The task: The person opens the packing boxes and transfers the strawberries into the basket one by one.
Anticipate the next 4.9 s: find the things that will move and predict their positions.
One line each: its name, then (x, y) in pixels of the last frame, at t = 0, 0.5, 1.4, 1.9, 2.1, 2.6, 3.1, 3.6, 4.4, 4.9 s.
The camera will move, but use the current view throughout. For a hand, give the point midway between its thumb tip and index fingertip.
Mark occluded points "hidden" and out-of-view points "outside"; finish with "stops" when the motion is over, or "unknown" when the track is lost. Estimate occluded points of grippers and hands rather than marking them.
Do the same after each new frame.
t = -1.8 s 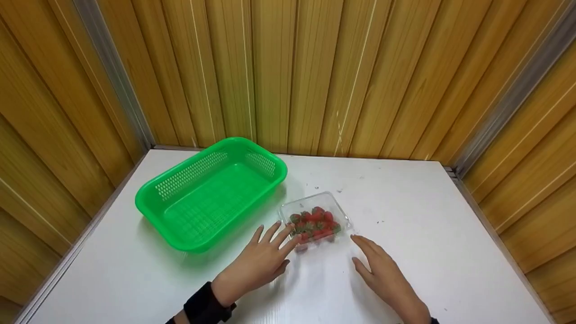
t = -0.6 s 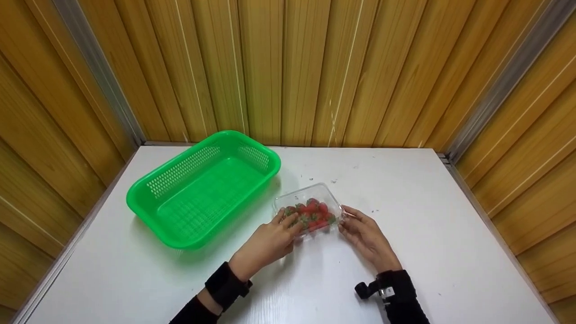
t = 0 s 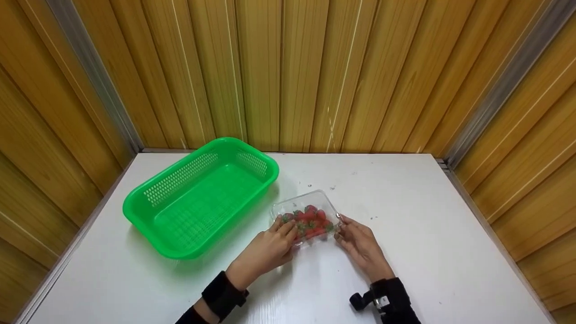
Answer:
left hand: (298, 239) (297, 237) (296, 232) (297, 235) (297, 235) (299, 225) (294, 213) (299, 173) (263, 173) (157, 199)
right hand: (345, 223) (346, 224) (347, 225) (345, 225) (345, 226) (344, 228) (346, 235) (351, 247) stops

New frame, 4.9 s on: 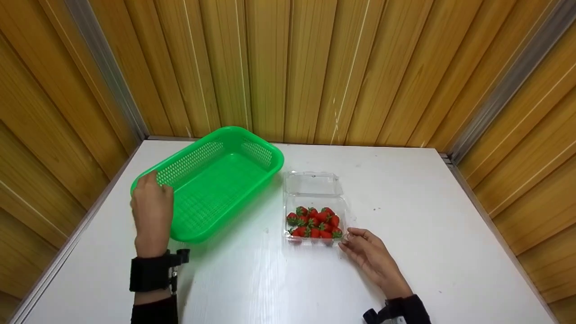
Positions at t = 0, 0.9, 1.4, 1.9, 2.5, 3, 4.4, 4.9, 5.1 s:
green plastic basket: (209, 184) (214, 191) stops
red strawberry: hidden hidden hidden hidden (323, 217) (323, 217) (262, 209) (248, 200) (245, 200)
left hand: (165, 182) (152, 205) stops
right hand: (353, 238) (339, 215) (326, 221) (324, 221) (323, 221) (324, 221) (265, 214) (252, 206) (248, 205)

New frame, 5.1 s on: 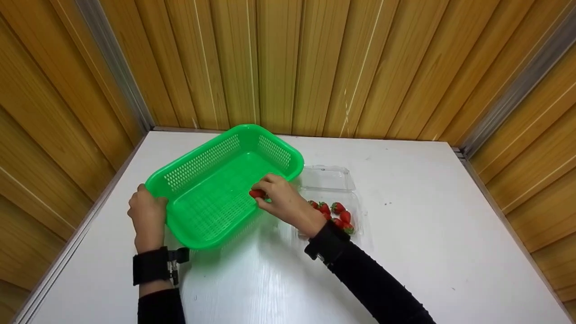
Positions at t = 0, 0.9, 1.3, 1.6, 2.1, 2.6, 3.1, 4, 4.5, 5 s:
red strawberry: (256, 193) (234, 200) (232, 201) (233, 214) stops
right hand: (259, 199) (243, 206) (239, 209) (236, 209) (269, 199) (325, 217) (328, 224) (328, 221) stops

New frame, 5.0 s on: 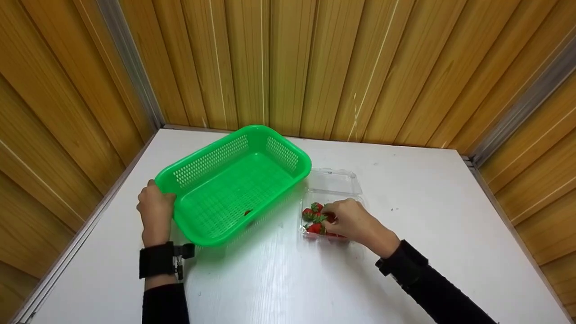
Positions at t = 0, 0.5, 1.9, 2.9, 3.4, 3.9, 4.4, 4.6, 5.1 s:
red strawberry: (330, 217) (318, 214) (264, 190) (257, 194) (254, 201) stops
right hand: (330, 223) (316, 220) (260, 197) (258, 202) (262, 197) (301, 202) (336, 223) (342, 226) (341, 228)

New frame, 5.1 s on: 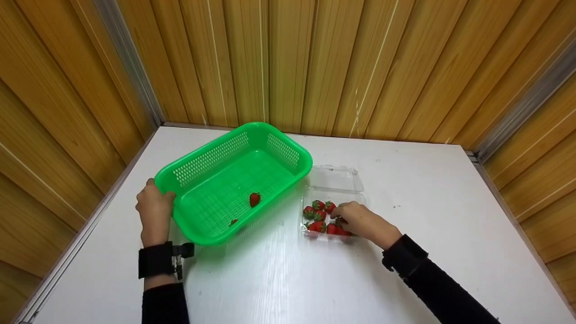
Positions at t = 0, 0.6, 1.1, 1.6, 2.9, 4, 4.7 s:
red strawberry: (341, 221) (341, 221) (340, 221) (340, 220) (309, 182) (258, 186) (251, 207)
right hand: (342, 226) (343, 226) (346, 228) (343, 226) (310, 191) (259, 191) (275, 191)

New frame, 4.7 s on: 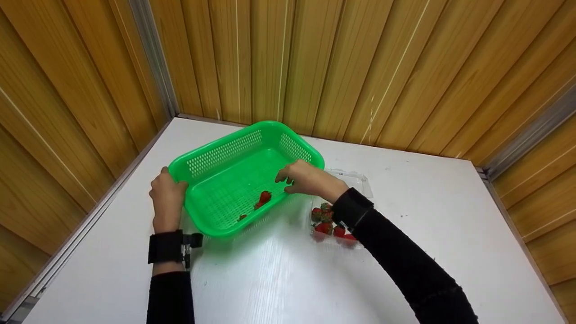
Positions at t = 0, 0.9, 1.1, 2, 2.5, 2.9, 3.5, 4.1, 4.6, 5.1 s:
red strawberry: (338, 231) (339, 231) (339, 228) (340, 220) (343, 212) (343, 207) (338, 196) (314, 183) (289, 182) (272, 182)
right hand: (286, 190) (343, 234) (342, 236) (342, 231) (345, 224) (343, 215) (337, 208) (313, 194) (287, 191) (271, 190)

